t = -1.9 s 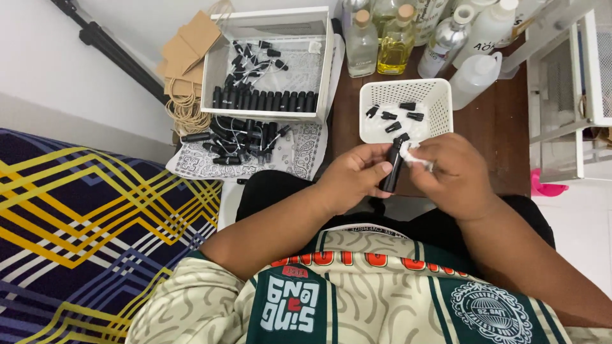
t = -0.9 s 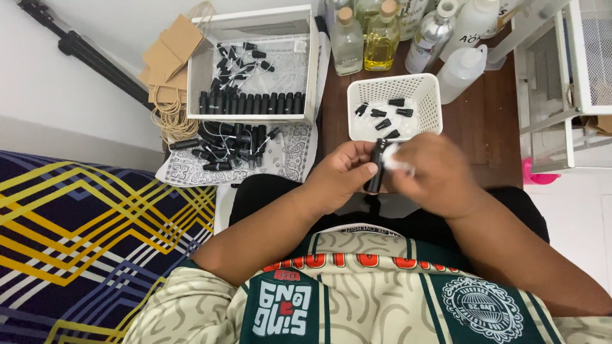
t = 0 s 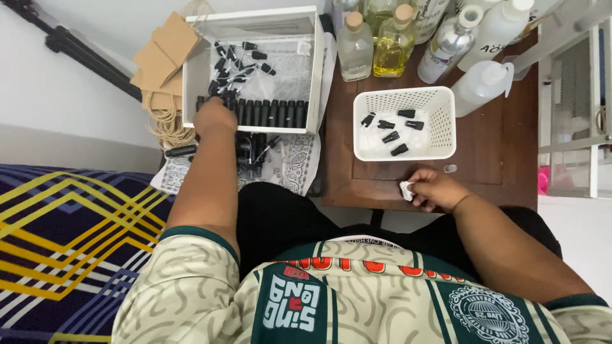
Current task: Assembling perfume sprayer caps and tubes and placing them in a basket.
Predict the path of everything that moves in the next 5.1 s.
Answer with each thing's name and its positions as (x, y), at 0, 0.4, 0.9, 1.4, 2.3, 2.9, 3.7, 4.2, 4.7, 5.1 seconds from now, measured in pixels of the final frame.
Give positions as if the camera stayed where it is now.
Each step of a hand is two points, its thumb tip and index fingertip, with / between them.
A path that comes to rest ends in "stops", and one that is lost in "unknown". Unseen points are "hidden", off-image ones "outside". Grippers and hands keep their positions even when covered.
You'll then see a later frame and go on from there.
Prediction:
crumpled white tissue: (406, 190) (407, 193) (407, 191) (406, 191) (460, 166) (474, 159) (375, 216) (379, 220) (415, 193) (443, 181)
black sprayer head: hidden hidden hidden hidden (336, 183) (332, 179) (356, 203) (351, 200) (346, 196) (358, 191)
small clear plastic cap: hidden hidden hidden hidden (342, 175) (342, 171) hidden hidden hidden (449, 163)
left hand: (226, 112)/(219, 105) (221, 115)/(217, 112) (221, 116)/(211, 116) (270, 148)/(268, 136) (334, 185)/(340, 171) (334, 180)/(330, 171) (357, 207)/(357, 195) (365, 211)/(358, 198) (346, 198)/(334, 192) (356, 194)/(351, 182)
right hand: (408, 188)/(408, 185) (407, 190)/(408, 188) (408, 188)/(408, 186) (409, 188)/(408, 185) (444, 159)/(458, 155) (460, 152)/(468, 152) (361, 198)/(367, 207) (362, 205)/(370, 211) (409, 194)/(409, 192) (450, 161)/(441, 158)

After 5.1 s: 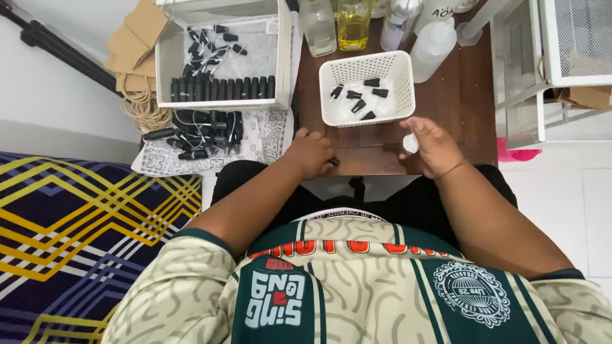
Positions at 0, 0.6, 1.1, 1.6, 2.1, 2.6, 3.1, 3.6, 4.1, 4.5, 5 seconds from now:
crumpled white tissue: (410, 143) (409, 147) (407, 145) (410, 144) (393, 165) (388, 159) (393, 151) (375, 157) (377, 164) (373, 161) (371, 169)
black sprayer head: (333, 161) (338, 147) (338, 147) (338, 147) hidden hidden hidden hidden hidden hidden hidden
small clear plastic cap: (414, 125) (409, 128) (407, 126) (411, 125) (391, 140) (352, 143) (356, 157) (342, 158) (334, 153) stops
left hand: (332, 166)/(327, 156) (320, 155)/(314, 143) (270, 168)/(248, 168) (276, 170)/(259, 164) (363, 154)/(370, 129) (361, 149)/(365, 138) (368, 169)/(369, 146) (345, 155)/(356, 156) (364, 158)/(347, 156) (363, 168)/(346, 163) (359, 162)/(343, 157)
right hand: (415, 123)/(407, 123) (414, 124)/(401, 130) (411, 122)/(398, 129) (419, 118)/(399, 129) (404, 132)/(373, 153) (394, 146)/(381, 142) (379, 154)/(380, 144) (383, 158)/(368, 147) (362, 173)/(363, 165) (366, 167)/(363, 152) (360, 177)/(358, 164)

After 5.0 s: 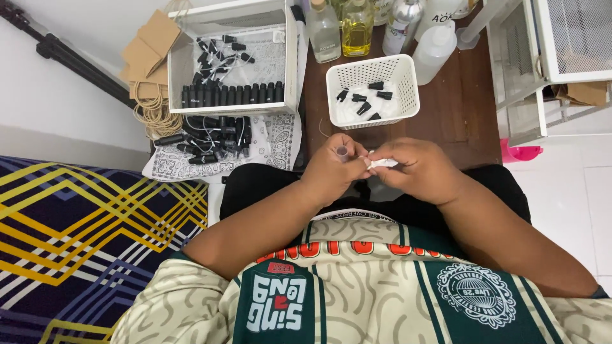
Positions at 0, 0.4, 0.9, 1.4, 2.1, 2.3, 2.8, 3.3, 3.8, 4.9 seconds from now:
crumpled white tissue: (382, 163) (384, 158) (384, 154) (383, 160) (374, 152) (376, 155) (375, 158) (377, 161) (375, 162) (374, 154)
left hand: (369, 158)/(354, 154) (375, 167)/(357, 160) (363, 155)/(353, 148) (373, 167)/(374, 150) (367, 155)/(367, 141) (371, 161)/(373, 144) (353, 147)/(358, 148) (372, 167)/(372, 148) (373, 166)/(369, 151) (375, 158)/(363, 139)
right hand: (372, 172)/(369, 159) (378, 164)/(378, 159) (385, 158)/(384, 154) (381, 162)/(382, 158) (384, 157)/(381, 148) (385, 156)/(383, 150) (380, 159)/(381, 154) (380, 162)/(384, 161) (377, 166)/(379, 161) (377, 156)/(380, 154)

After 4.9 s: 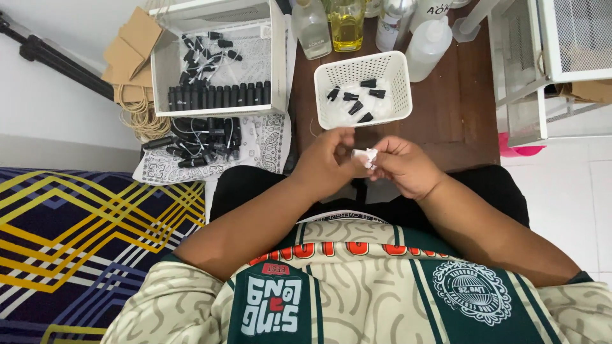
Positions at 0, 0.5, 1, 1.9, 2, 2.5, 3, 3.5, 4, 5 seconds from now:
crumpled white tissue: (365, 156) (384, 144) (378, 155) stops
black sprayer head: hidden hidden (334, 154) (302, 131) (285, 124) (255, 140) (255, 139) (257, 139) (261, 139) (287, 142)
thin translucent dip tube: (312, 130) (311, 130) (310, 131) (311, 154) (309, 159) (308, 168) (304, 162) (307, 163) (306, 167) (311, 171)
left hand: (364, 162)/(353, 142) (355, 143)/(354, 129) (334, 153)/(332, 151) (301, 137)/(310, 124) (280, 127)/(294, 115) (235, 134)/(262, 137) (242, 132)/(258, 132) (244, 133)/(260, 131) (250, 131)/(260, 135) (275, 141)/(285, 137)
right hand: (369, 157)/(372, 155) (387, 143)/(389, 143) (379, 153)/(379, 145) (380, 160)/(375, 156) stops

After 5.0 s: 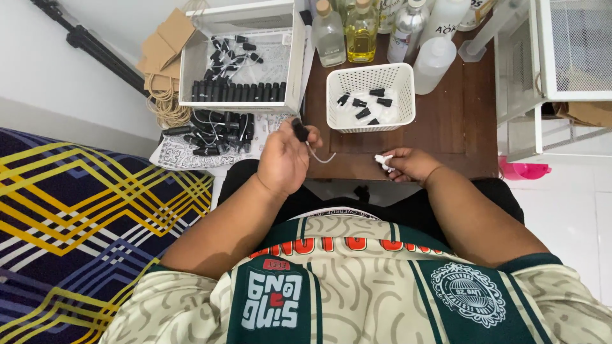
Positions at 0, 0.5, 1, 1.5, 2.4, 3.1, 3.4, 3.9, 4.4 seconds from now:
crumpled white tissue: (384, 162) (369, 163) (372, 162) (363, 167) (366, 166) (374, 166) (386, 156) (383, 155) (380, 180)
black sprayer head: (299, 130) (361, 163) (357, 161) (350, 152) (349, 153) (327, 136) (320, 135) (325, 139) (352, 174)
thin translucent dip tube: (319, 159) hidden hidden hidden hidden (353, 156) (358, 151) (364, 138) (384, 150)
left hand: (288, 128)/(298, 125) (366, 172)/(363, 156) (355, 167)/(355, 155) (349, 155)/(357, 146) (346, 154)/(356, 147) (324, 137)/(330, 129) (317, 132)/(322, 128) (322, 135)/(321, 132) (363, 173)/(364, 176)
right hand: (386, 164)/(382, 158) (367, 162)/(365, 154) (376, 160)/(372, 157) (365, 168)/(363, 161) (357, 173)/(362, 176) (369, 176)/(372, 176) (379, 160)/(379, 162) (376, 161)/(370, 143) (371, 154)/(369, 162)

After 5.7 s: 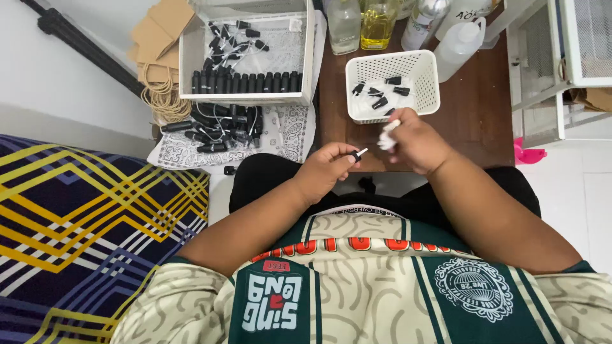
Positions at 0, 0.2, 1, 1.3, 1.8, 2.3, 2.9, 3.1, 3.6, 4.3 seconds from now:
crumpled white tissue: (387, 137) (370, 149) (375, 164) (393, 157) (396, 143) (441, 139) (435, 152) (435, 152) (410, 160) (411, 170)
black sprayer head: (354, 156) (359, 156) (355, 164) (356, 157) (401, 90) stops
black sprayer head with tube and clear cap: hidden hidden hidden hidden hidden hidden hidden (231, 129) (316, 145) (403, 149)
left hand: (353, 158)/(356, 151) (356, 159)/(358, 152) (363, 170)/(363, 156) (360, 165)/(357, 151) (322, 136)/(338, 143) (274, 133)/(256, 115) (251, 138)/(244, 133) (253, 136)/(247, 135) (307, 143)/(308, 133) (412, 146)/(401, 163)
right hand: (389, 133)/(388, 122) (370, 153)/(367, 139) (374, 166)/(370, 162) (394, 151)/(386, 148) (393, 130)/(384, 133) (447, 121)/(434, 131) (434, 138)/(426, 145) (432, 136)/(427, 146) (405, 142)/(397, 147) (407, 147)/(399, 159)

